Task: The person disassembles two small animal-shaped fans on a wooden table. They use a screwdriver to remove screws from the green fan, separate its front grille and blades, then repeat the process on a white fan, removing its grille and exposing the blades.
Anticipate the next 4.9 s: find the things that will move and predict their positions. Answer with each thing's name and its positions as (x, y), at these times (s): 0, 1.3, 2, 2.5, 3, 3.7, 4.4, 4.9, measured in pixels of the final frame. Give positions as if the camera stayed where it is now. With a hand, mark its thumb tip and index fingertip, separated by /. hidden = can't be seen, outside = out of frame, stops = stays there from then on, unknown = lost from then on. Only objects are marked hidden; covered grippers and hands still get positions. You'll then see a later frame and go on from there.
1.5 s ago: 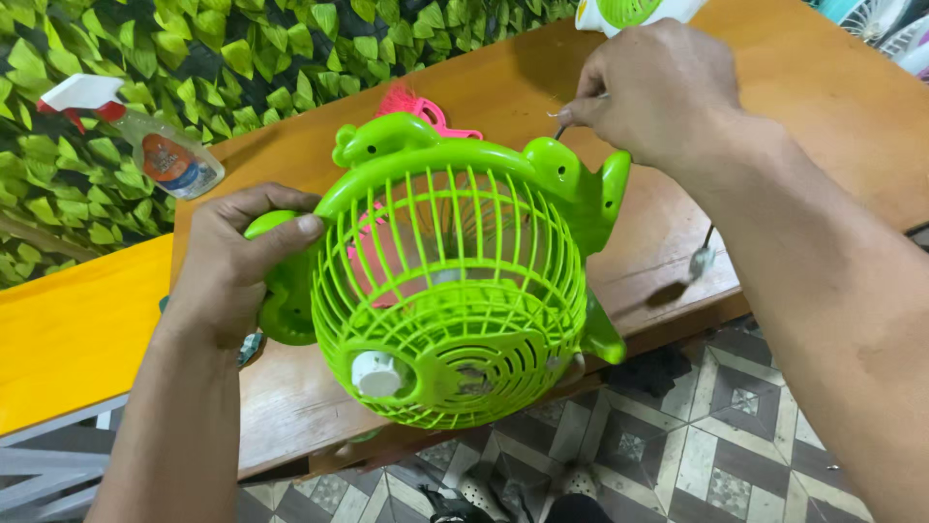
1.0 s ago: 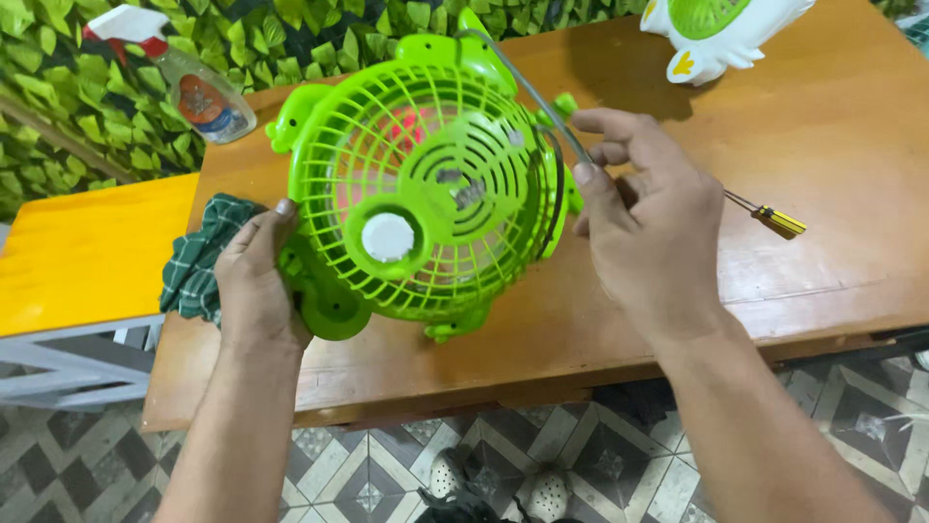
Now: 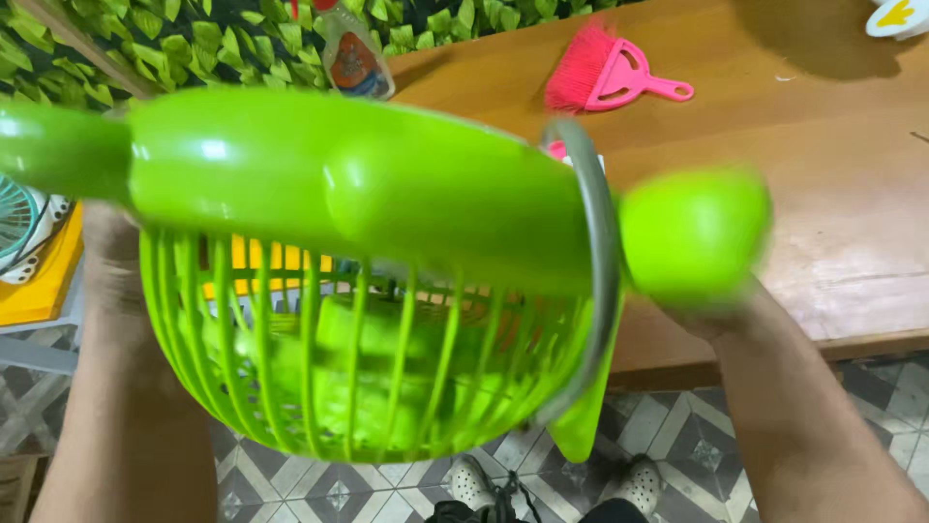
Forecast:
green frog-shaped fan: (370, 254) (158, 206) (142, 200) (144, 205) (131, 204) (131, 204) (131, 204) hidden
left hand: (143, 168)/(175, 127) (5, 155)/(26, 138) (9, 158)/(2, 134) (27, 187)/outside outside (270, 188)/(257, 147) (544, 241)/(551, 206) (751, 249)/(759, 224)
right hand: (591, 257)/(572, 238) (183, 158)/(235, 149) (135, 148)/(164, 147) (153, 169)/(193, 164) (167, 182)/(205, 163) (341, 219)/(369, 185) (572, 261)/(590, 230) (806, 270)/(801, 246)

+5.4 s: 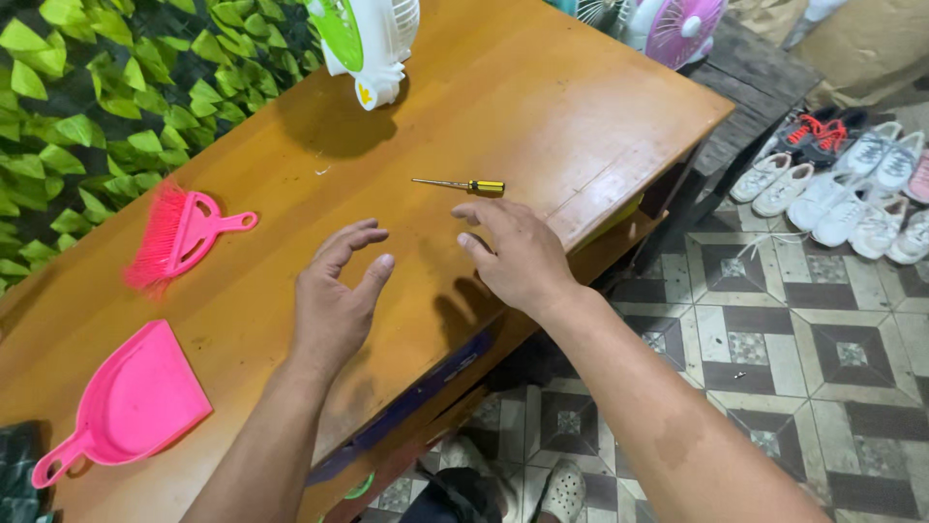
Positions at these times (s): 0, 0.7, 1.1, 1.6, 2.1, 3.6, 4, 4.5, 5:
white animal-shaped fan with green front grille: (366, 36) (366, 36) (379, 14) (330, 36) (372, 172) (462, 185) (465, 177) (460, 174) (459, 171)
screwdriver with yellow and black handle: (464, 185) (475, 191) (536, 86) (535, 63) (509, 28) (323, 178) (320, 185) hidden hidden
left hand: (386, 260)/(381, 236) (328, 27)/outside outside outside (320, 176)/(329, 159) (355, 234)/(365, 227) (352, 227)/(364, 220) stops
right hand: (464, 238)/(463, 209) (500, 189)/(492, 174) (541, 100)/(538, 102) (547, 79)/(542, 85) (524, 41)/(520, 42) (314, 185)/(322, 171) (314, 190)/(322, 178) (324, 199)/(337, 187) (309, 184)/(316, 168)

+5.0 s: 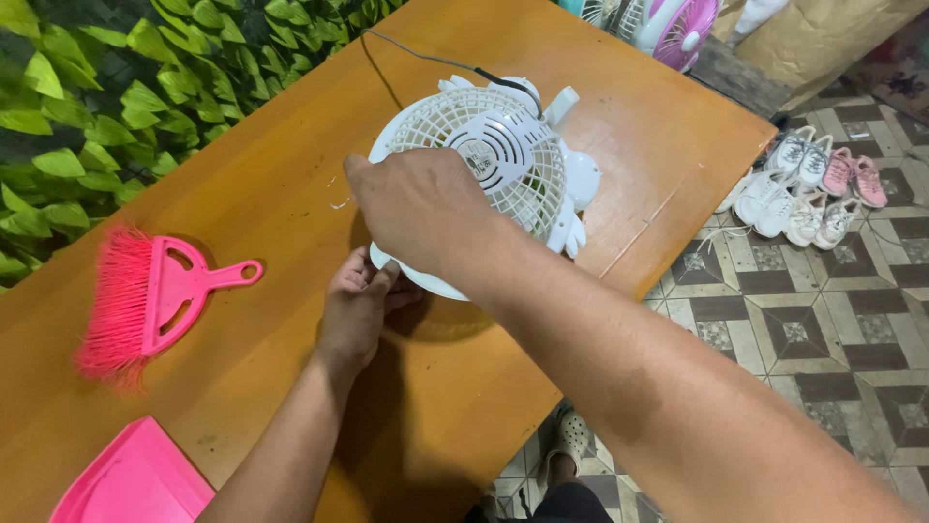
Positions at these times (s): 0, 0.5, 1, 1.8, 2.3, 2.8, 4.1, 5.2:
right hand: (371, 209)/(377, 188) (393, 217)/(339, 190) (373, 212)/(342, 179) (378, 211)/(360, 182) (356, 226)/(354, 196) (381, 220)/(356, 183) (389, 206)/(352, 181) (383, 212)/(371, 190)

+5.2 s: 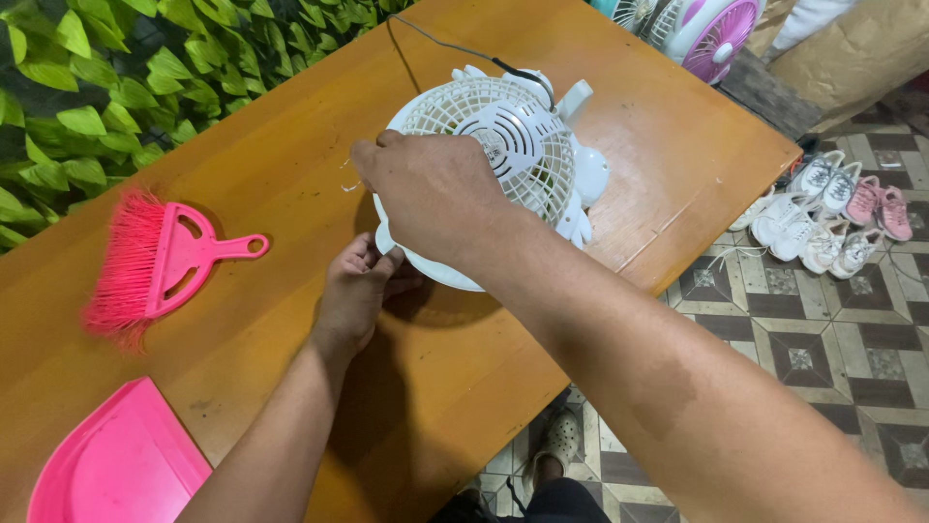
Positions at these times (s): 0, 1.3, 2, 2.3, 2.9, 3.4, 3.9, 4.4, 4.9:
screwdriver with yellow and black handle: hidden (507, 262) (493, 260) (492, 262) (487, 267) (487, 266) (485, 268) (508, 269) (496, 267)
right hand: (386, 198)/(375, 175) (511, 241)/(535, 238) (488, 241)/(517, 235) (482, 242)/(517, 238) (494, 248)/(516, 242) (496, 246)/(506, 237) (500, 265)/(497, 244) (516, 279)/(540, 274) (503, 270)/(528, 270)

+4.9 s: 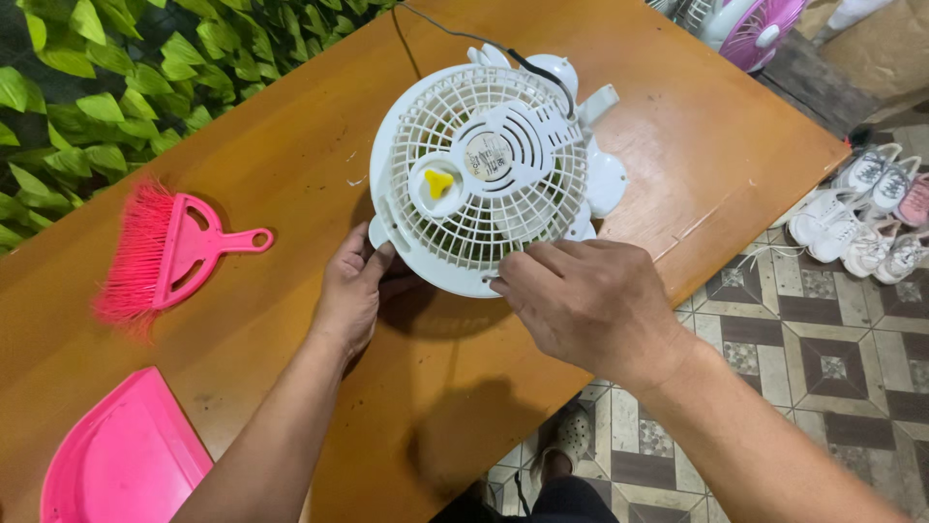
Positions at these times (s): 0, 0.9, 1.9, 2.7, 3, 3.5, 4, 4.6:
right hand: (500, 283)/(527, 286) (470, 270)/(504, 270) (513, 272)/(433, 234) (491, 273)/(459, 229) (491, 281)/(457, 232) (504, 260)/(480, 227) (492, 270)/(461, 225) (474, 267)/(489, 247)

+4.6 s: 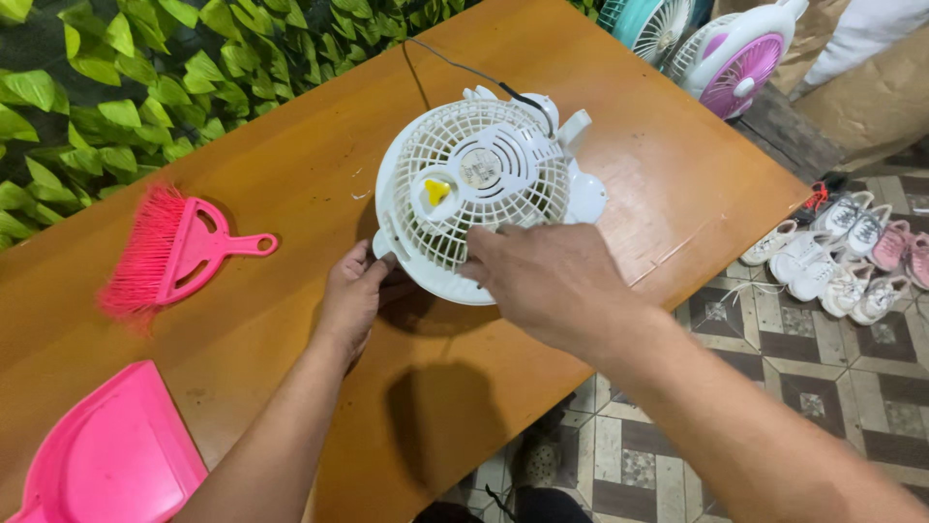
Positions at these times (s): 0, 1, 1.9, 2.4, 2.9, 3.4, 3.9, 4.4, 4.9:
screwdriver with yellow and black handle: hidden (480, 277) (471, 280) (466, 282) (606, 242) (601, 217) (578, 227) stops
left hand: (394, 252)/(399, 233) (401, 244)/(400, 233) (401, 245)/(399, 236) (400, 243)/(398, 234) (418, 200)/(363, 146) (542, 226)/(519, 133) (545, 240)/(529, 145) stops
right hand: (472, 269)/(486, 252) (499, 264)/(469, 234) (490, 280)/(482, 257) (470, 275)/(453, 248) (605, 217)/(630, 218) (606, 199)/(624, 195) (580, 208)/(606, 204) (577, 208)/(580, 192) (582, 219)/(568, 200)

